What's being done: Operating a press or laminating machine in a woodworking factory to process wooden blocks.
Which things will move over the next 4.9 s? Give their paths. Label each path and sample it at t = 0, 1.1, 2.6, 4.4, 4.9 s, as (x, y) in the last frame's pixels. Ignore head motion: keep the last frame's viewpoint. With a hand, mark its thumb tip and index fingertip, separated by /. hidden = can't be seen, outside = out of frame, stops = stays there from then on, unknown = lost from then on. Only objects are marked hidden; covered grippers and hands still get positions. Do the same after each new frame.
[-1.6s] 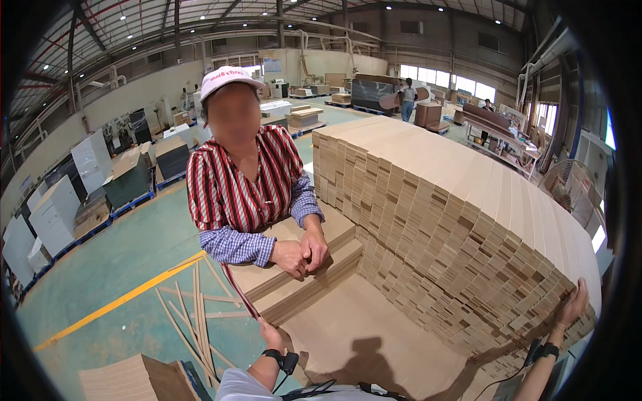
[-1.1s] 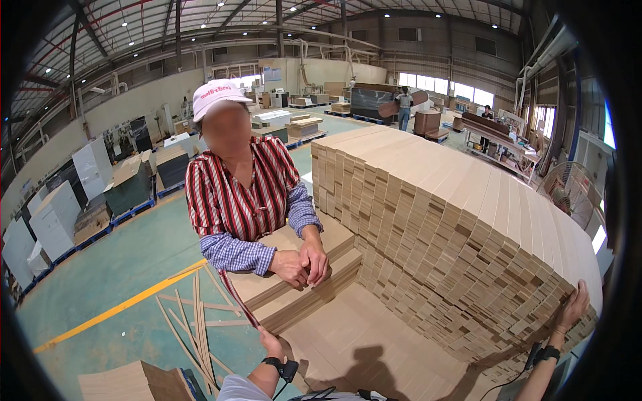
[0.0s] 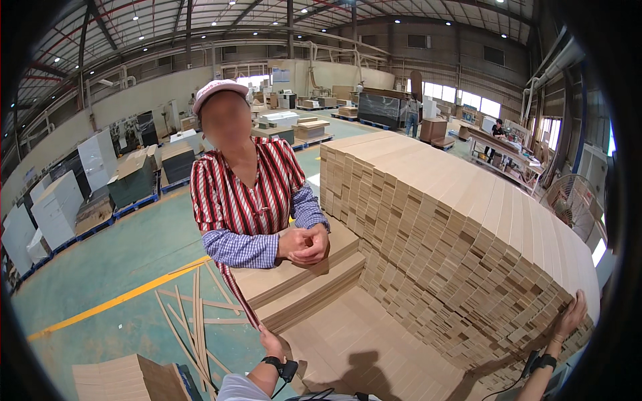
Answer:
left hand: (260, 326)/(266, 328) (260, 326)/(265, 329) (262, 325)/(266, 320) outside outside

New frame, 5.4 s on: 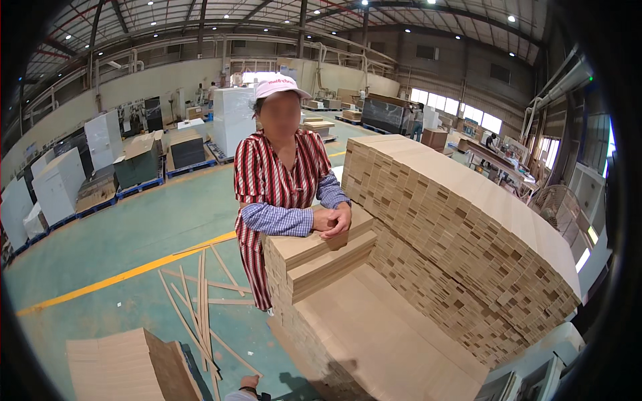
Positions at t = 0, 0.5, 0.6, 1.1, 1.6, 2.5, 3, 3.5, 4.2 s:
left hand: (261, 384)/(257, 378) (349, 362)/(352, 344) (349, 367)/(356, 347) (348, 377)/(360, 352) (346, 377)/(360, 352) (347, 375)/(360, 351) (357, 370)/(356, 356) outside unknown

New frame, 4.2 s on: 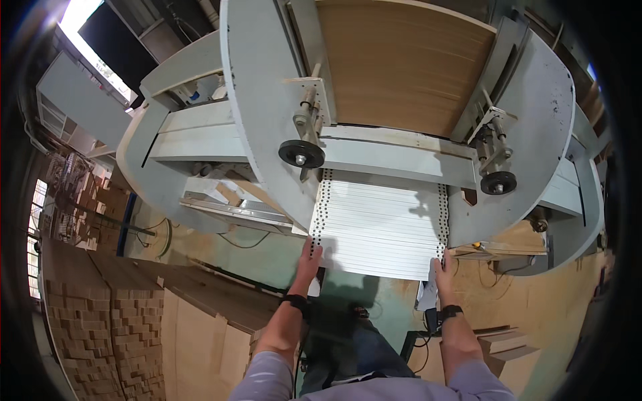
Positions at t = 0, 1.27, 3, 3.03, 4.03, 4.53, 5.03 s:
bundle of wooden strips: (377, 263) (372, 277) hidden hidden outside outside outside
left hand: (316, 248)/(307, 239) (369, 293)/(381, 264) outside outside outside outside outside
right hand: (435, 259)/(444, 248) (416, 273)/(429, 253) (211, 368)/(208, 345) (205, 375)/(201, 352) outside outside outside

